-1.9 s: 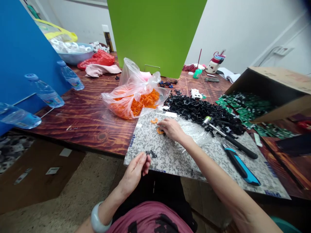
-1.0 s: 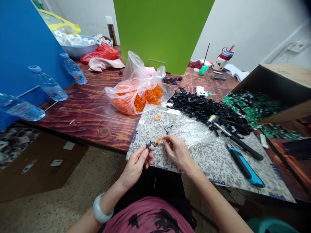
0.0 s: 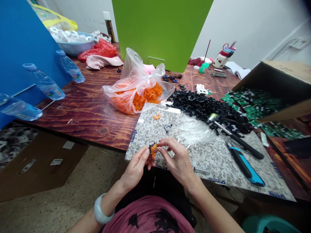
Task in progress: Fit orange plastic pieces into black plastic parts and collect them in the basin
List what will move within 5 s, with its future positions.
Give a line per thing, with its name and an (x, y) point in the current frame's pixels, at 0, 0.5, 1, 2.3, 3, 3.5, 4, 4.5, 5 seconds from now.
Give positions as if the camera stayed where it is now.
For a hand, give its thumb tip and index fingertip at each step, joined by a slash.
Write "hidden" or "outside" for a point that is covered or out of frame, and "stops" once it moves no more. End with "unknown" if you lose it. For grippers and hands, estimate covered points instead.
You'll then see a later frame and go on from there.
black plastic part: (152, 148) (152, 150) (152, 151) (153, 156) (153, 160) (154, 163) (157, 162) stops
orange plastic piece: (154, 150) (154, 152) (153, 153) (154, 158) (153, 162) (154, 166) (157, 165) (159, 165) (156, 165)
left hand: (152, 150)/(156, 157) (151, 154)/(157, 161) (152, 158)/(155, 165) (151, 162)/(155, 167) (149, 167)/(154, 172) (151, 169)/(154, 175) (155, 169)/(157, 173) (157, 168)/(161, 170) (155, 168)/(157, 174)
right hand: (160, 148)/(157, 147) (160, 151)/(157, 150) (159, 154)/(157, 155) (156, 160)/(154, 157) (156, 164)/(153, 163) (157, 167)/(155, 167) (161, 166)/(158, 164) (164, 169)/(163, 164) (187, 138)/(186, 133)

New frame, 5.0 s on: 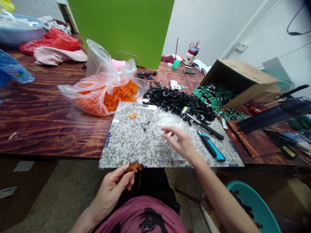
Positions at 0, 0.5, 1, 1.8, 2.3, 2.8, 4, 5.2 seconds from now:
black plastic part: (137, 166) (126, 170) (126, 170) (125, 169) (128, 175) (137, 174) hidden hidden
orange plastic piece: (134, 168) (126, 172) (126, 171) (126, 171) (128, 177) (136, 177) hidden hidden
small mallet with black handle: (202, 124) (197, 120) (168, 165) (159, 166) (208, 121) (212, 131) stops
black plastic part: (145, 126) (145, 126) (145, 126) (145, 126) (145, 126) (145, 126) (145, 126) (129, 159)
left hand: (132, 172)/(135, 176) (126, 173)/(130, 177) (126, 173)/(128, 179) (125, 174)/(128, 180) (127, 181)/(134, 178) (132, 181)/(140, 175) (146, 188)/(150, 183) (127, 161)/(130, 166)
right hand: (162, 135)/(161, 129) (191, 119)/(193, 120) (157, 167)/(153, 167) (145, 166)/(144, 171) (200, 117)/(201, 117) (196, 122)/(196, 118) (234, 166)/(234, 160) (130, 163)/(137, 166)

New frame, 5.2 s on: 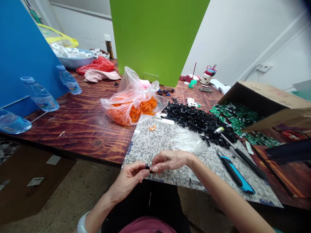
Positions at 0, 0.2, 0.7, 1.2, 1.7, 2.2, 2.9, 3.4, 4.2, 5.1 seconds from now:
black plastic part: (149, 169) (149, 171) (148, 161) (151, 164) (150, 159) stops
left hand: (149, 170)/(150, 175) (148, 165)/(151, 173) (148, 162)/(150, 162) (149, 164)/(154, 165) (147, 161)/(153, 159) (147, 160)/(152, 155) (151, 161)/(156, 160) (151, 162)/(157, 162) (150, 162)/(156, 161) (149, 160)/(153, 165)
right hand: (152, 173)/(156, 177) (157, 154)/(158, 156) (178, 130)/(178, 132) (177, 129)/(176, 130) (172, 129)/(171, 130) (153, 165)/(150, 165) (153, 166)/(150, 170) (153, 167)/(150, 170) (152, 166)/(149, 170) (154, 167)/(151, 166)

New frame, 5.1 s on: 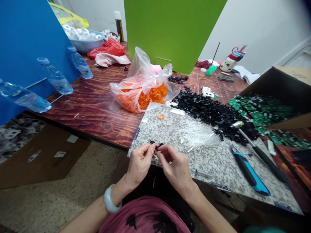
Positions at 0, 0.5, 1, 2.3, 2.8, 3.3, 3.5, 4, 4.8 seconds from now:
black plastic part: (156, 145) (158, 154) (154, 159) (153, 156) (154, 154) (157, 151) (159, 150) (159, 149) (157, 152)
left hand: (155, 147)/(159, 152) (155, 156)/(155, 167) (152, 158)/(156, 165) (151, 154)/(156, 159) (151, 153)/(156, 154) (152, 153)/(157, 151) (152, 153)/(158, 150) (153, 151)/(158, 150) (154, 156)/(156, 168)
right hand: (160, 154)/(157, 152) (163, 158)/(158, 154) (158, 163)/(163, 162) (157, 159)/(156, 156) (158, 158)/(158, 153) (157, 156)/(156, 158) (157, 155)/(157, 160) (157, 153)/(158, 161) (162, 152)/(161, 161)

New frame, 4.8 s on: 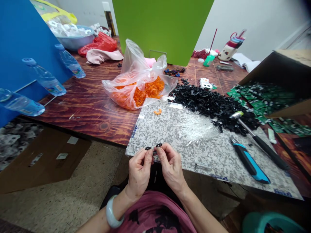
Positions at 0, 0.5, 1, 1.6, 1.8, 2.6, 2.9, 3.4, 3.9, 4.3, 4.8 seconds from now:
left hand: (151, 152)/(153, 164) (152, 151)/(154, 162) (154, 150)/(159, 157) (152, 148)/(156, 147) stops
right hand: (158, 148)/(158, 157) (159, 147)/(156, 153) (160, 148)/(155, 152) (158, 151)/(158, 142) (159, 151)/(155, 143) (156, 154)/(153, 154) (156, 154)/(153, 156) stops

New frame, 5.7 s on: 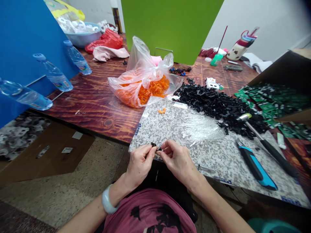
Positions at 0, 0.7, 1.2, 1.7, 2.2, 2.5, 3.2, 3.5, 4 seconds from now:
black plastic part: (156, 147) (158, 151) (155, 150) (156, 143) (159, 143) (157, 142) (150, 135) (152, 136) (149, 135)
orange plastic piece: (162, 111) (162, 111) (162, 111) (162, 111) (162, 111) (162, 111) (161, 110) (161, 113) (159, 120)
left hand: (156, 149)/(155, 160) (155, 149)/(160, 155) (154, 150)/(157, 157) (154, 139)/(158, 146) (157, 145)/(162, 151) (157, 146)/(161, 150) (147, 136)/(150, 143) stops
right hand: (159, 152)/(161, 151) (162, 157)/(167, 151) (159, 152)/(161, 156) (162, 147)/(161, 153) (165, 141)/(161, 138) (160, 141)/(160, 147) (163, 112)/(163, 112) (164, 114)/(161, 111) (163, 118)/(163, 125)

